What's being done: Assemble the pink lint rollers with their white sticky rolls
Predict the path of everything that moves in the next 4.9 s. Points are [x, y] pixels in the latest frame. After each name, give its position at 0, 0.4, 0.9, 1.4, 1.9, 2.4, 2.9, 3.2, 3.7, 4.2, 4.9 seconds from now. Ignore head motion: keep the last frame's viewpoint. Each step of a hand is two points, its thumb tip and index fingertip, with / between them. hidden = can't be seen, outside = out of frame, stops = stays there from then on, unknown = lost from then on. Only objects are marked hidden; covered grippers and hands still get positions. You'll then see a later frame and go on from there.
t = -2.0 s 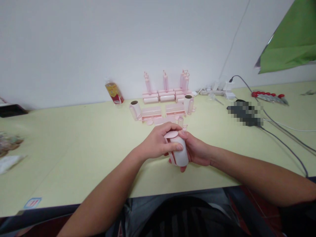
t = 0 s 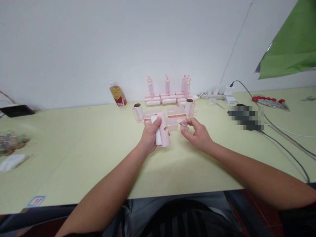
pink lint roller head with white roll: [160, 130] [163, 131] [165, 133] [168, 135] [168, 136] [168, 137] [162, 130] [155, 126] stops
clear pink roller handle: [184, 126] [178, 135] [177, 136] [179, 138] [183, 140] [184, 141] [184, 128] [175, 121] [175, 123] [176, 127] [177, 129]
left hand: [161, 117]/[163, 124] [166, 120]/[165, 124] [170, 124]/[167, 124] [174, 125]/[169, 126] [175, 126]/[170, 127] [176, 127]/[170, 128] [173, 126]/[165, 121] [164, 121]/[158, 116] [165, 123]/[158, 116] [167, 126]/[161, 119] [167, 127]/[160, 120]
right hand: [182, 130]/[183, 127] [180, 142]/[180, 139] [179, 140]/[178, 140] [178, 141]/[179, 144] [182, 134]/[179, 132] [188, 131]/[185, 125] [191, 122]/[190, 120] [184, 131]/[189, 131] [188, 121]/[189, 123] [189, 125]/[190, 128] [189, 126]/[191, 130]

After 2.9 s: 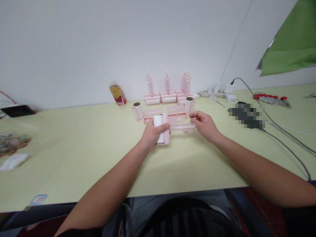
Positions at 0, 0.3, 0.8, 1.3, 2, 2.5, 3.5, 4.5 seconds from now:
pink lint roller head with white roll: [161, 129] [154, 125] [153, 125] [155, 127] [155, 127] [154, 125] [158, 125] [170, 142]
clear pink roller handle: [183, 127] [174, 119] [174, 122] [175, 125] [175, 128] hidden hidden [188, 126]
pink handle cap with loop: [186, 131] [186, 128] [186, 122] [189, 125] [189, 127] [183, 126] [215, 104] hidden
left hand: [171, 124]/[164, 120] [163, 119]/[157, 115] [164, 122]/[157, 115] [166, 125]/[159, 118] [166, 126]/[158, 119] [167, 127]/[160, 116] [168, 124]/[164, 118] [179, 138]/[171, 128]
right hand: [190, 121]/[189, 118] [183, 129]/[188, 129] [187, 120]/[188, 122] [187, 123]/[189, 127] [188, 125]/[190, 129] [182, 127]/[184, 132] [217, 104]/[216, 105] [189, 119]/[192, 124]

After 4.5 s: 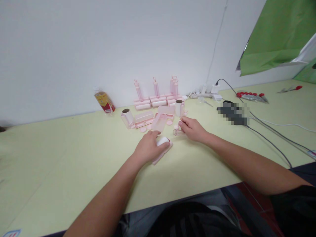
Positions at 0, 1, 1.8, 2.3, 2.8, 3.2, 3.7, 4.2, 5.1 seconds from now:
pink lint roller head with white roll: [163, 149] [163, 153] [163, 153] [163, 153] [161, 152] [147, 132] [149, 134] [153, 136] [162, 128]
clear pink roller handle: [179, 131] [165, 137] [167, 146] [170, 136] [173, 122] [171, 128] [171, 131] [172, 135] [177, 130]
pink handle cap with loop: hidden [174, 133] [175, 144] [183, 133] [187, 124] [189, 126] [187, 128] hidden hidden
left hand: [171, 144]/[163, 134] [170, 141]/[169, 136] [170, 151]/[166, 147] [172, 141]/[166, 131] [167, 154]/[161, 147] [151, 125]/[151, 126] [156, 127]/[154, 124] [161, 129]/[157, 127] [150, 122]/[153, 123]
right hand: [179, 123]/[183, 128] [174, 135]/[174, 134] [172, 149]/[181, 153] [177, 137]/[178, 138] [183, 126]/[180, 123] [182, 131]/[179, 125] [181, 132]/[177, 128] [177, 140]/[172, 134] [181, 135]/[179, 133]

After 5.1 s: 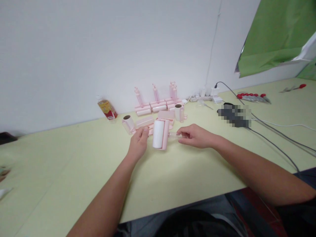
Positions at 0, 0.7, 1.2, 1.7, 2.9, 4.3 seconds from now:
pink lint roller head with white roll: [160, 134] [168, 116] [170, 111] [167, 114] [160, 128] [159, 136]
clear pink roller handle: [175, 136] [179, 122] [181, 118] [178, 122] [175, 131] [174, 136]
translucent pink roller cover: hidden [159, 134] [166, 152] [160, 151] [149, 151] [154, 136]
left hand: [149, 129]/[152, 129] [162, 136]/[155, 133] [163, 138]/[152, 139] [160, 148]/[161, 141] [152, 135]/[158, 136] [157, 135]/[151, 121]
right hand: [180, 141]/[178, 139] [181, 128]/[183, 130] [182, 125]/[183, 125] [179, 128]/[179, 125] [179, 138]/[176, 133] [178, 142]/[175, 140]

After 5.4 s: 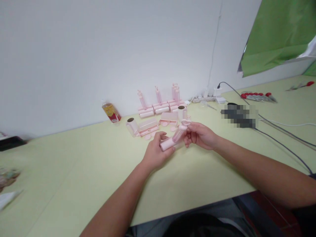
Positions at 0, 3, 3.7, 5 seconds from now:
pink lint roller head with white roll: [170, 142] [127, 116] stops
clear pink roller handle: [179, 134] hidden hidden [121, 105]
pink handle cap with loop: [185, 123] hidden [116, 97] [116, 97]
left hand: [173, 148]/[166, 135] [135, 93]/[127, 94] unknown
right hand: [187, 129]/[182, 131] [177, 143]/[173, 142] [180, 142]/[175, 141] [167, 120]/[169, 113]

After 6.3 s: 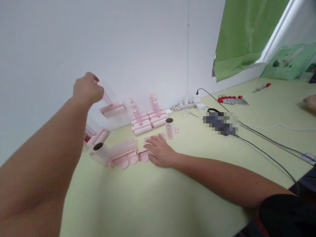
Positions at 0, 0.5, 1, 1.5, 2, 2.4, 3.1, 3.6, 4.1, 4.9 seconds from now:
assembled pink lint roller: [112, 107] [137, 95] [146, 106] [150, 110] stops
white sticky roll: [170, 126] [170, 126] [170, 126] [170, 126] [171, 128] [171, 137] [176, 125] [115, 196] [136, 204] [139, 201]
empty pink roller frame: [144, 155] [145, 154] [148, 152] [149, 153] [155, 171] [149, 196] [136, 217] stops
translucent pink roller cover: [155, 138] [155, 137] [156, 136] [156, 136] [154, 149] [153, 156] stops
pink round end cap: [158, 151] [158, 151] [158, 151] [158, 151] [158, 151] [158, 151] [158, 151] [157, 158] [170, 160] hidden
left hand: [102, 88]/[96, 83] [127, 67]/[120, 60] [145, 84]/[137, 80] [152, 89]/[138, 79] [146, 160]/[147, 152] [145, 181]/[149, 169] [160, 189]/[160, 183] [132, 195]/[125, 178] [152, 207]/[150, 200] [153, 203]/[146, 188]
right hand: [150, 155]/[144, 148] [151, 155]/[146, 147] [152, 155]/[146, 147] [152, 155]/[148, 149] [167, 138]/[162, 136] [168, 155]/[163, 152] [181, 123]/[179, 121] [152, 188]/[151, 181] [162, 196]/[157, 181] [166, 178]/[160, 167]

